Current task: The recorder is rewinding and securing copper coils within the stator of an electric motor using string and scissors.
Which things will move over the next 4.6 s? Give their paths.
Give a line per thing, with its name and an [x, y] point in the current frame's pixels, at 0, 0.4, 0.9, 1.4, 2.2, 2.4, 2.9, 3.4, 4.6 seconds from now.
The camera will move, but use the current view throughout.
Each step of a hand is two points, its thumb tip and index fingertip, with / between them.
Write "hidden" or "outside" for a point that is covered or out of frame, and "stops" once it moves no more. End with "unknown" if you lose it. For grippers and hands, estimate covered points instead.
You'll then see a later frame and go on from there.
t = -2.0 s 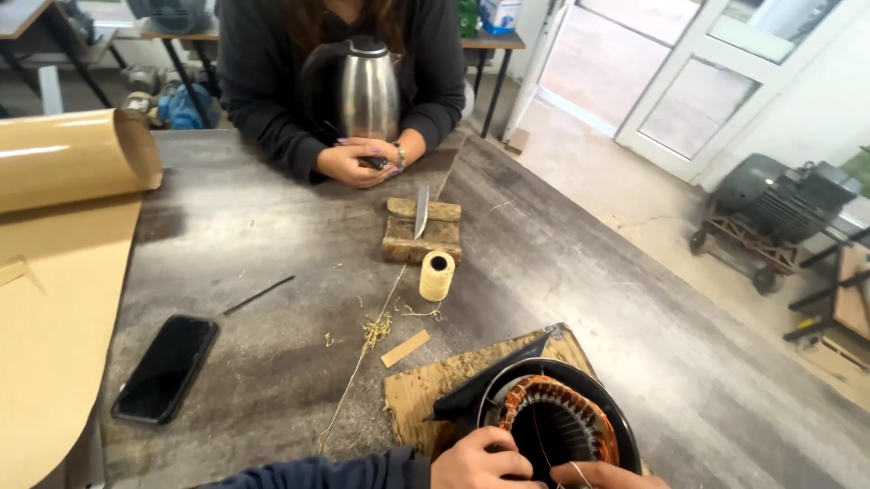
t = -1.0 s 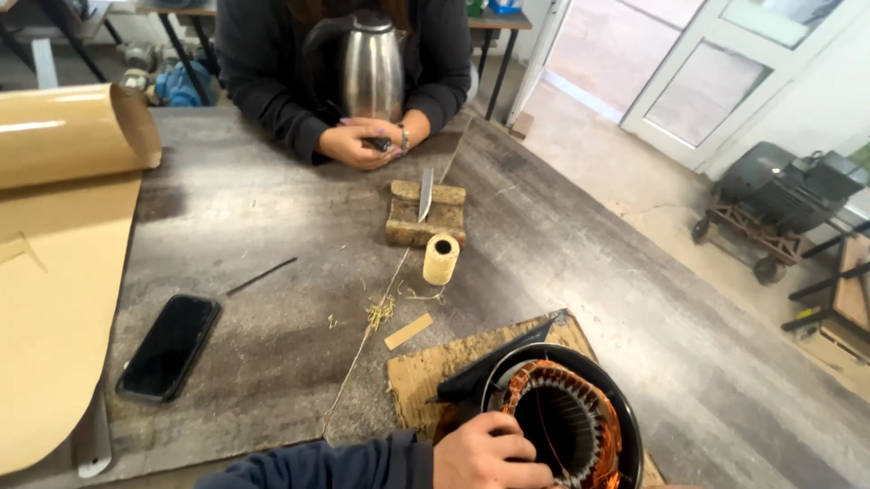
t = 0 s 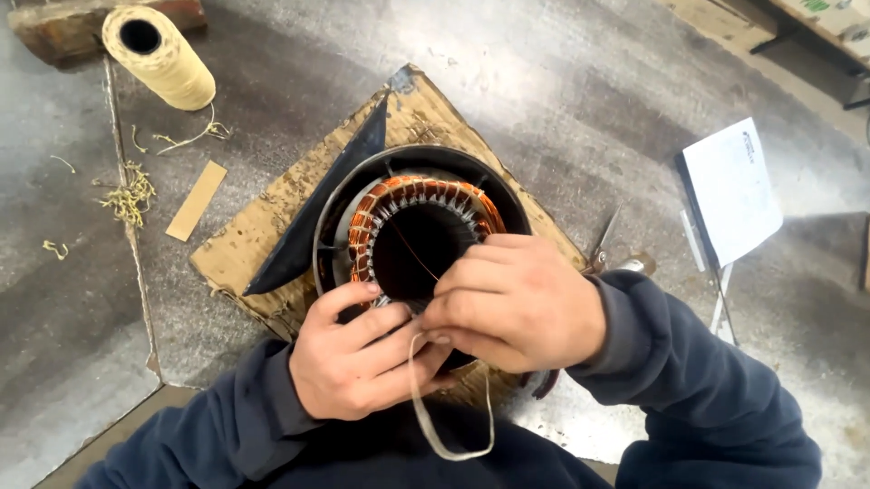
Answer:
cream lacing string: [442, 451] [547, 341] [452, 358] [443, 357] [448, 337] [451, 335] [454, 297] [451, 239] [425, 276]
left hand: [446, 366]/[442, 341] [444, 368]/[446, 332] [444, 368]/[438, 340] [450, 367]/[449, 328] [448, 362]/[447, 326] [444, 361]/[443, 327] [448, 358]/[445, 322] [448, 362]/[449, 327] [442, 358]/[441, 331]
right hand: [444, 336]/[432, 321] [453, 318]/[454, 299] [442, 323]/[418, 292] [490, 325]/[476, 304] [529, 277]/[495, 267] [519, 302]/[491, 283] [483, 356]/[482, 315] [480, 350]/[481, 313] [413, 287]/[405, 277]

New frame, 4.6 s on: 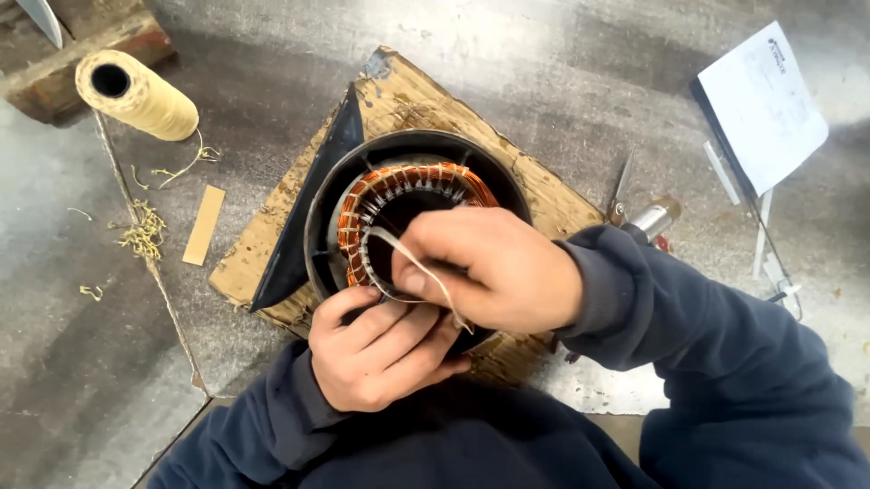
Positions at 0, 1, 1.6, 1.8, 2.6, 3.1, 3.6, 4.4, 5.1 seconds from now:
cream lacing string: [424, 269] [426, 332] [381, 384] [384, 416] [397, 382] [396, 394] [435, 376] [438, 394] [460, 375]
left hand: [458, 346]/[451, 320] [455, 353]/[446, 328] [455, 349]/[446, 345] [446, 347]/[434, 344] [452, 356]/[463, 334] [463, 360]/[459, 338] [467, 347]/[453, 349] [463, 339]/[438, 343] [457, 347]/[434, 341]
right hand: [412, 283]/[404, 273] [418, 296]/[409, 298] [429, 339]/[426, 341] [438, 376]/[443, 362] [441, 388]/[442, 377] [443, 406]/[443, 389] [489, 345]/[474, 295] [502, 295]/[480, 267] [523, 280]/[498, 266]

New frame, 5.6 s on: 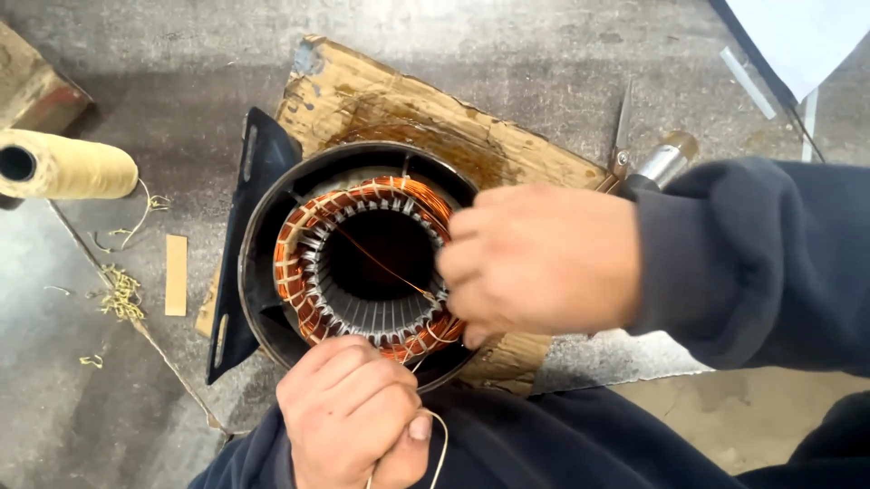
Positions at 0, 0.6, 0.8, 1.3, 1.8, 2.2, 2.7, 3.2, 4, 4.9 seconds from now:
cream lacing string: [443, 437] [457, 448] [458, 452] [460, 442] [465, 457] [466, 457] [468, 456] [462, 458] [467, 458] [432, 471]
left hand: [431, 418]/[407, 408] [443, 430]/[415, 422] [443, 437]/[413, 427] [449, 426]/[414, 413] [464, 446]/[421, 430] [451, 439]/[421, 422] [452, 441]/[421, 422] [452, 449]/[418, 429] [444, 441]/[419, 429] [471, 426]/[466, 429]
right hand: [480, 332]/[476, 307] [487, 317]/[461, 288] [495, 292]/[479, 219] [498, 281]/[491, 217] [484, 246]/[469, 219] [479, 303]/[451, 282] [485, 325]/[454, 294] [477, 329]/[417, 297] [487, 319]/[476, 326] [496, 367]/[474, 333]

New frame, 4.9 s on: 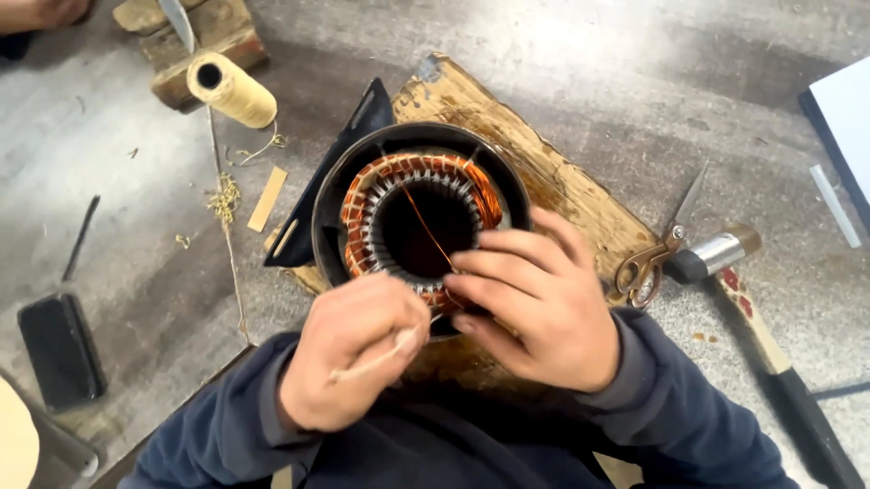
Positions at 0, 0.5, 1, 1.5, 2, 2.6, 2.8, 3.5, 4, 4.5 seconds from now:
cream lacing string: [374, 361] [399, 437] [514, 422] [465, 360] [448, 369] [449, 353] [444, 288] [468, 325] [465, 293] [489, 296]
left hand: [420, 340]/[415, 344] [443, 449]/[464, 360] [429, 303]/[427, 283] [421, 298]/[422, 282] [404, 297]/[412, 275] [412, 296]/[413, 277] [414, 294]/[414, 278] [434, 296]/[412, 291] stops
right hand: [463, 322]/[454, 281] [459, 310]/[456, 298] [463, 320]/[457, 316] [489, 346]/[467, 326] [444, 293]/[433, 258] [425, 326]/[442, 256] [468, 294]/[471, 276] [427, 248]/[411, 222] [450, 248]/[441, 233] [506, 369]/[512, 287]

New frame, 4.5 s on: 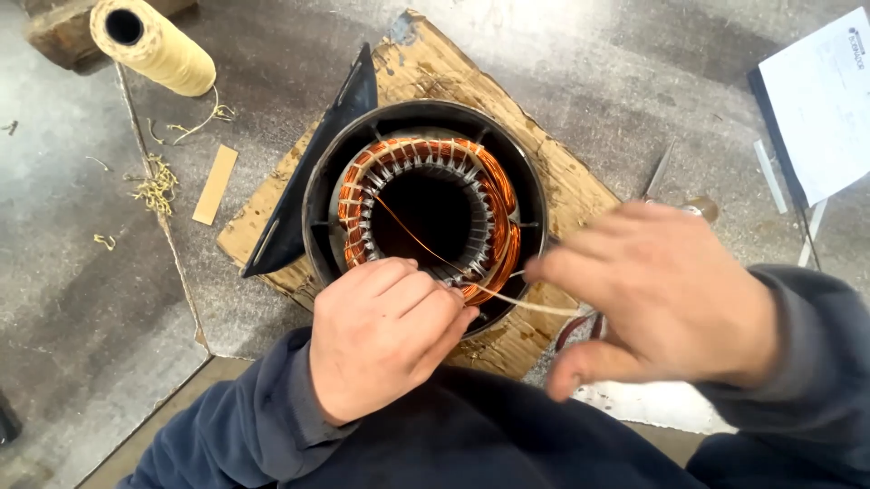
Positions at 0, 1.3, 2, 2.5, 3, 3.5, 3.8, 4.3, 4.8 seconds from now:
cream lacing string: [530, 306] [538, 390] [518, 365] [513, 355] [529, 328] [549, 353] [571, 351] [566, 382] [577, 393]
left hand: [473, 314]/[451, 305] [480, 324]/[453, 307] [481, 321]/[457, 299] [487, 321]/[464, 299] [498, 332]/[498, 310] [476, 330]/[485, 317] [487, 335]/[506, 319] [501, 333]/[493, 328] [498, 343]/[490, 339]
right hand: [561, 383]/[551, 295] [581, 429]/[570, 418] [587, 437]/[568, 429] outside/[550, 462] [605, 339]/[568, 383] [611, 379]/[566, 419] [631, 385]/[584, 415] [623, 412]/[576, 432] [637, 445]/[587, 427]

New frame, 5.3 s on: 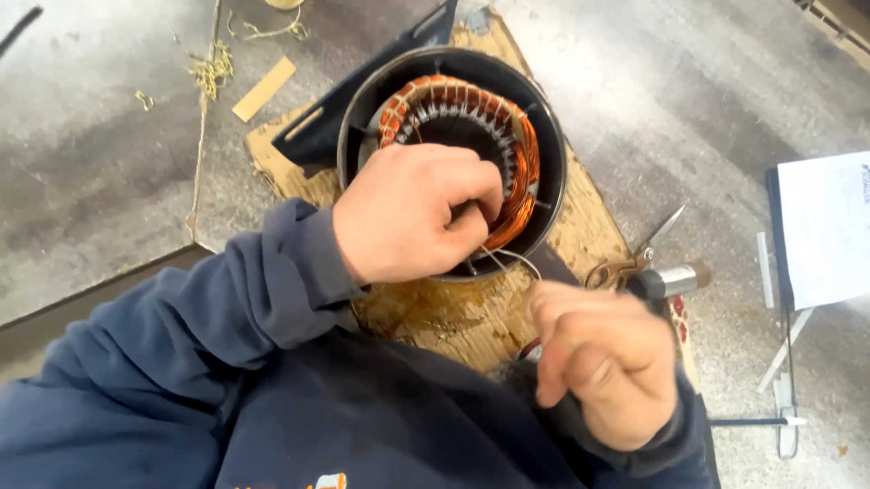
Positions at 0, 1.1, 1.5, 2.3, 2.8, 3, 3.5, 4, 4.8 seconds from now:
cream lacing string: [517, 261] [508, 298] [514, 300] [497, 120] [517, 218] [524, 248] [506, 230] [520, 259] [487, 279]
left hand: [478, 214]/[485, 210] [461, 266]/[479, 214] [457, 254]/[471, 208] [443, 269]/[460, 224] [443, 262]/[453, 215] [441, 262]/[452, 216] [438, 266]/[454, 218] [439, 268]/[454, 219] [441, 283]/[457, 247]
right hand: [602, 355]/[561, 386] [554, 410]/[536, 417] [670, 360]/[696, 318] outside unknown

